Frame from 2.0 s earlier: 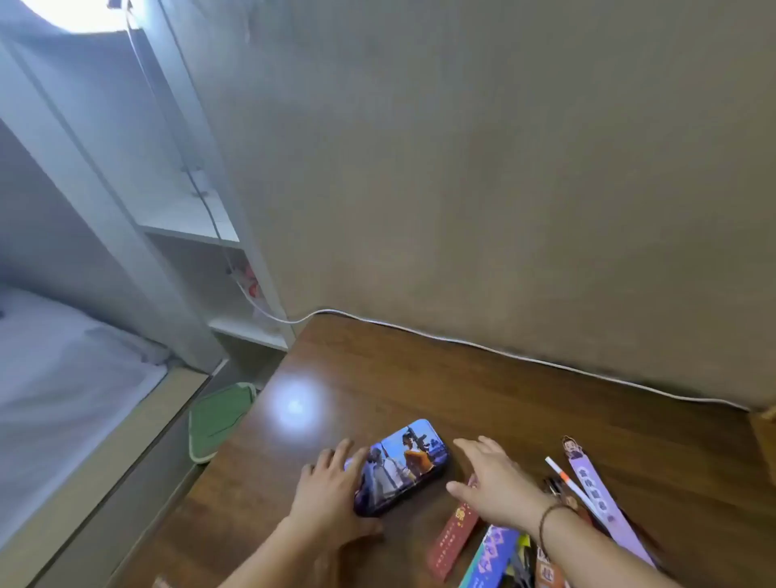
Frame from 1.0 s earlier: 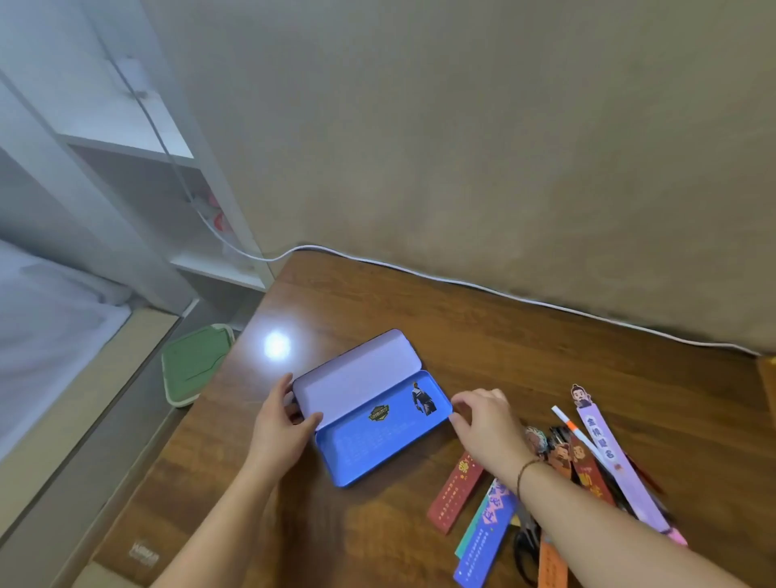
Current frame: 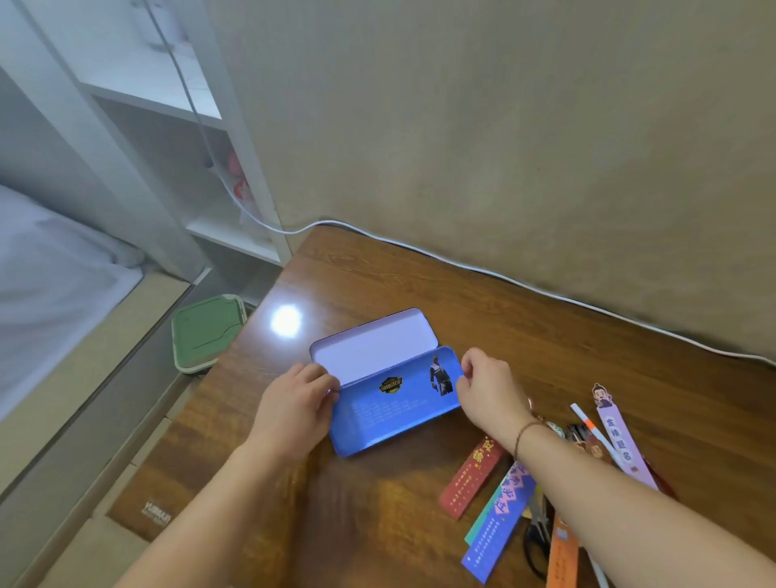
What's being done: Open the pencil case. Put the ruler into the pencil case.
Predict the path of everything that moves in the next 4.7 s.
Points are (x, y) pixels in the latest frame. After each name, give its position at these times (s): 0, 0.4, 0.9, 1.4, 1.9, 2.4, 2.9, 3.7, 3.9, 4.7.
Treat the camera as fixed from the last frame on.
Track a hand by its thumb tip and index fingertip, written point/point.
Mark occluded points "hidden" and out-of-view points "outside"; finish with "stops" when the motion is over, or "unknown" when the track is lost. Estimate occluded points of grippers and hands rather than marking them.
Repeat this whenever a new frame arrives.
blue inner tray with printed figure: (395, 401) (388, 491) (382, 492) (363, 486) stops
dark red bookmark ruler with gold text: (480, 462) (480, 462) (480, 462) (524, 448) (533, 477) (511, 513) (498, 495) (529, 532) (553, 534) (505, 506)
blue-purple bookmark ruler: (506, 508) (506, 508) (506, 508) (506, 508) (506, 508) (508, 516) (535, 517) (568, 510) (533, 513) (504, 468)
orange bookmark ruler: (565, 531) (565, 531) (565, 531) (565, 531) (565, 531) (565, 531) (565, 531) (565, 531) (565, 531) (614, 541)
teal bookmark ruler: (486, 514) (486, 514) (486, 514) (486, 514) (486, 514) (486, 514) (518, 515) (521, 526) stops
left hand: (328, 395)/(331, 397) (323, 477)/(326, 480) (406, 473)/(405, 463) (513, 443)/(488, 427) (534, 441)/(518, 439) (524, 453)/(535, 456) (509, 441)/(528, 438) (543, 473)/(566, 482) (564, 500)/(576, 503) (529, 456)/(546, 457)
right hand: (471, 375)/(465, 376) (458, 465)/(454, 462) (517, 478)/(514, 472) (562, 473)/(564, 466) (556, 493)/(563, 490) (519, 517)/(558, 516) (535, 485)/(551, 502) (608, 493)/(597, 510) (564, 495)/(559, 502) (612, 510)/(618, 527)

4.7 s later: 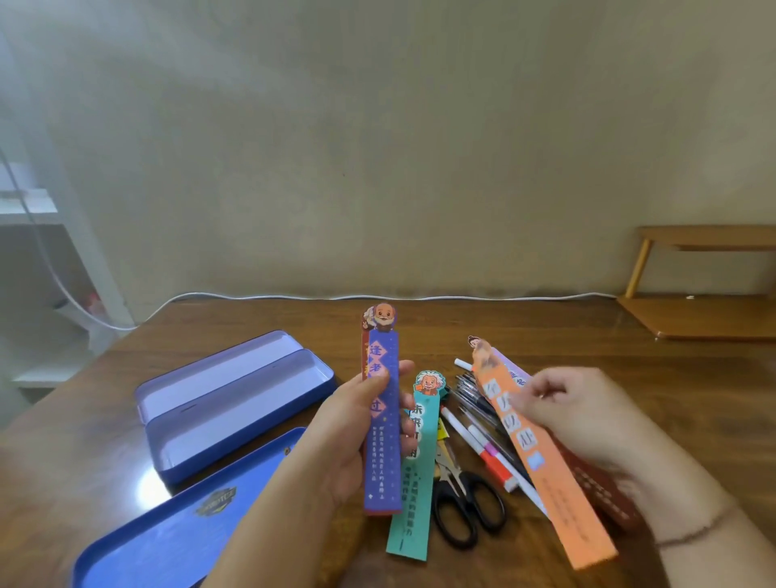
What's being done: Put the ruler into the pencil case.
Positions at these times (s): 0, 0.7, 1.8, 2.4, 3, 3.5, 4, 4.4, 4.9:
dark red bookmark ruler with gold text: (366, 406) (348, 357) (394, 376) (379, 374) hidden hidden hidden hidden hidden
blue-purple bookmark ruler: (383, 412) (361, 363) (405, 368) (386, 374) (410, 377) (406, 375) (402, 371) hidden hidden
orange bookmark ruler: (536, 452) (379, 391) (418, 340) (397, 356) (423, 369) hidden hidden hidden hidden
teal bookmark ruler: (418, 464) (416, 466) (417, 419) (408, 411) (428, 382) (418, 375) hidden hidden hidden
red bookmark ruler with yellow and white text: (582, 473) (582, 473) hidden (553, 424) (434, 426) (420, 425) (420, 413) (428, 388) (441, 394)
lilac bookmark ruler: (515, 373) (515, 373) (515, 373) (515, 373) (515, 373) (528, 384) (485, 345) (450, 391) (437, 462)
left hand: (394, 366)/(418, 371) (379, 358)/(392, 362) (421, 380)/(434, 382) (412, 378)/(422, 385) (444, 395)/(451, 410) (433, 388)/(434, 401) (427, 378)/(448, 392) (445, 382)/(464, 388) (475, 422)/(481, 440)
right hand: (501, 392)/(516, 409) (411, 416)/(451, 429) (449, 396)/(474, 413) (534, 374)/(541, 392) (462, 381)/(479, 410) (554, 387)/(576, 384) (497, 374)/(493, 386) (437, 424)/(457, 439) (475, 388)/(479, 310)

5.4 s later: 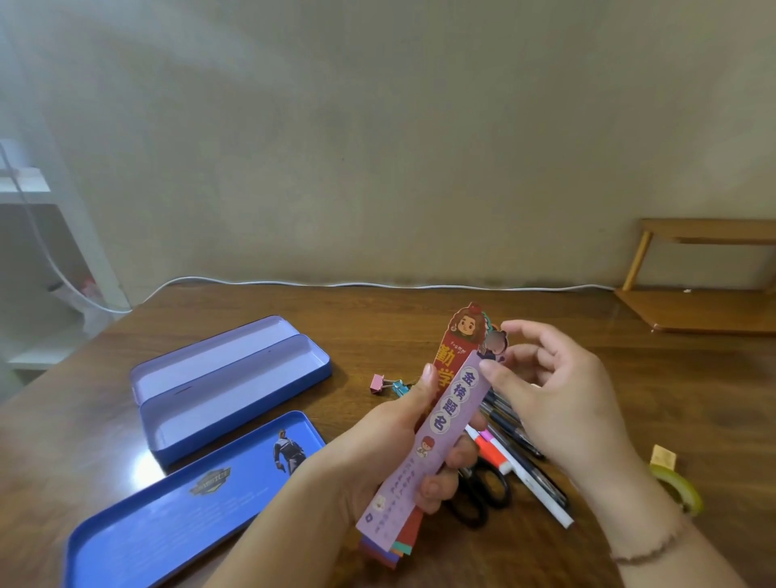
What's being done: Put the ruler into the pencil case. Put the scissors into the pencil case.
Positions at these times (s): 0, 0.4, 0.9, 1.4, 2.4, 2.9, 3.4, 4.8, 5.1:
blue tin pencil case: (228, 388) (228, 388) (228, 388) (228, 388) (228, 388) (239, 378) (247, 389) (313, 405) (309, 412)
lilac bookmark ruler: (433, 444) (442, 439) (406, 484) (453, 390) (391, 396) (255, 370) (234, 396) (312, 416) (312, 416)
black-handled scissors: (470, 481) (470, 481) (470, 481) (470, 481) (470, 481) (470, 481) hidden (449, 458) (475, 456)
left hand: (439, 358)/(491, 431) (451, 372)/(494, 440) (449, 369)/(482, 439) (394, 360)/(409, 389) (333, 333)/(349, 358) (204, 447)/(192, 356) (213, 452)/(206, 355) (257, 495)/(264, 376) (291, 401)/(284, 340)
right hand: (481, 358)/(499, 323) (493, 356)/(507, 311) (472, 394)/(437, 383) (502, 372)/(493, 379) (442, 430)/(423, 384) (301, 361)/(289, 353) (275, 383)/(263, 389) (420, 450)/(455, 457) (445, 442)/(465, 469)

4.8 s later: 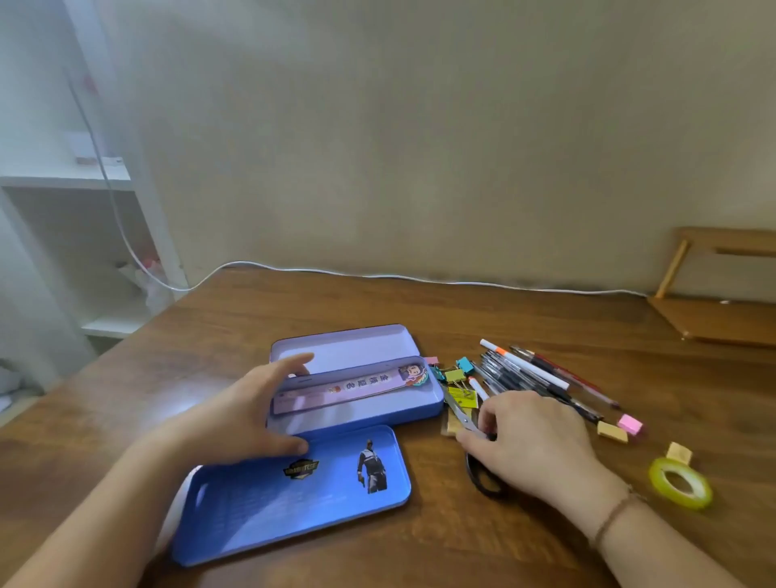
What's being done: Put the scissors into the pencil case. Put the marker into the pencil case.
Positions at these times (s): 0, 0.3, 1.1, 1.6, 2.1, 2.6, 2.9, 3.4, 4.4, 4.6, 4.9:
black-handled scissors: (475, 433) (500, 431) (304, 341) (324, 403) (324, 415) stops
short white marker with red cap: (504, 423) (504, 423) (504, 423) (504, 423) (504, 423) (491, 408) (505, 398) (373, 387) (334, 389) stops
left hand: (309, 449)/(316, 350) (344, 371)/(336, 320) (284, 331)/(290, 351) (319, 446)/(332, 353) (312, 445)/(336, 371) (310, 454)/(341, 372) (322, 435)/(336, 363) (291, 378)/(309, 356) (302, 389)/(309, 382) (301, 390)/(312, 377) (297, 392)/(313, 376)
right hand: (450, 423)/(481, 433) (474, 418)/(491, 441) (348, 341)/(338, 329) (355, 387)/(335, 387) (447, 339)/(438, 337) (483, 441)/(516, 436) (517, 418)/(544, 435) (398, 380)/(395, 374) (359, 370)/(360, 367) (365, 365)/(373, 367) (358, 366)/(365, 372)

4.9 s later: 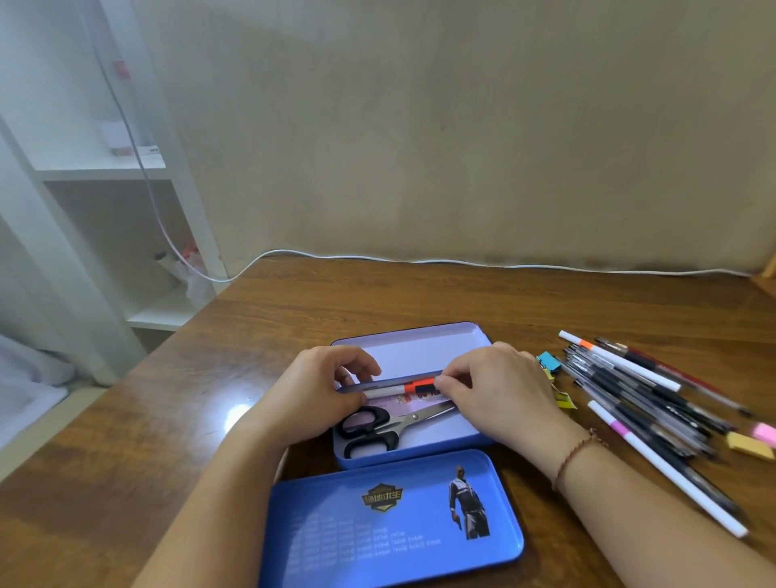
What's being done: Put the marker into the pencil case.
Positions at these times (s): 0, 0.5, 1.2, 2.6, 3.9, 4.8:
white marker with magenta band: (664, 467) (664, 467) (664, 467) (430, 398) (437, 397) (440, 398)
white marker with orange band: (618, 360) (618, 360) (618, 360) (618, 360) (624, 367) (450, 407)
left hand: (363, 395)/(380, 378) (366, 394)/(382, 375) (378, 389)/(388, 385) (391, 393)/(389, 389) (412, 406)/(413, 393) (409, 426)/(405, 418)
right hand: (431, 366)/(436, 372) (426, 370)/(432, 372) (589, 367)/(613, 368) (431, 378)/(430, 374) (659, 373)/(660, 378) (508, 396)/(489, 386)

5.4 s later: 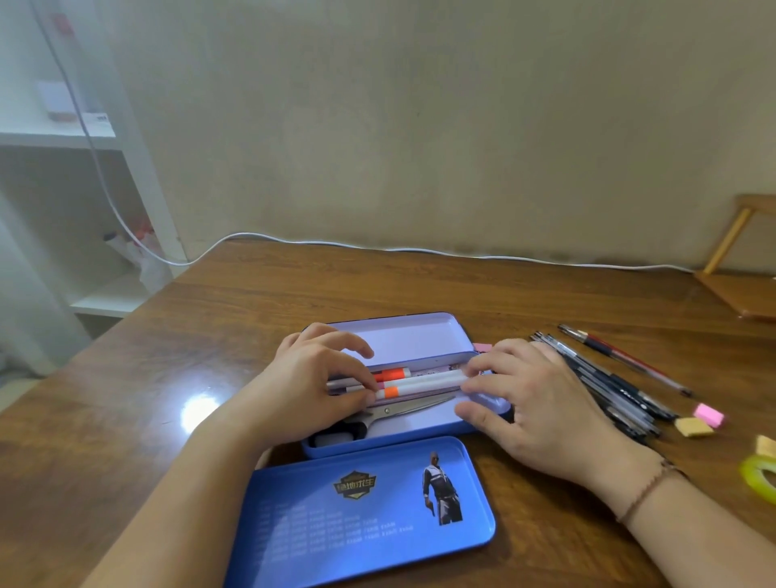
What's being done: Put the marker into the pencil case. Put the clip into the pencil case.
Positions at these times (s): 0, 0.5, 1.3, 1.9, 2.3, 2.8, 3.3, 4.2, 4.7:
yellow binder clip: (515, 366) (515, 366) (515, 366) (512, 367) (501, 349) (480, 375) (471, 368) stops
pink binder clip: (483, 348) (483, 348) (483, 348) (483, 348) (483, 348) (483, 348) (483, 348) (502, 316) (485, 402)
left hand: (379, 392)/(382, 390) (387, 404)/(396, 388) (391, 432)/(391, 412) (388, 420)/(388, 405) (392, 411)/(407, 394) (391, 415)/(410, 405) (397, 421)/(418, 403) (396, 418)/(417, 395) (395, 417)/(416, 396)
right hand: (458, 401)/(460, 393) (672, 335)/(654, 331) (597, 360)/(593, 350) (525, 373)/(515, 363) (514, 358)/(520, 355) (492, 367)/(489, 375) (515, 340)/(506, 344) (497, 309)/(491, 302) (485, 404)/(478, 406)

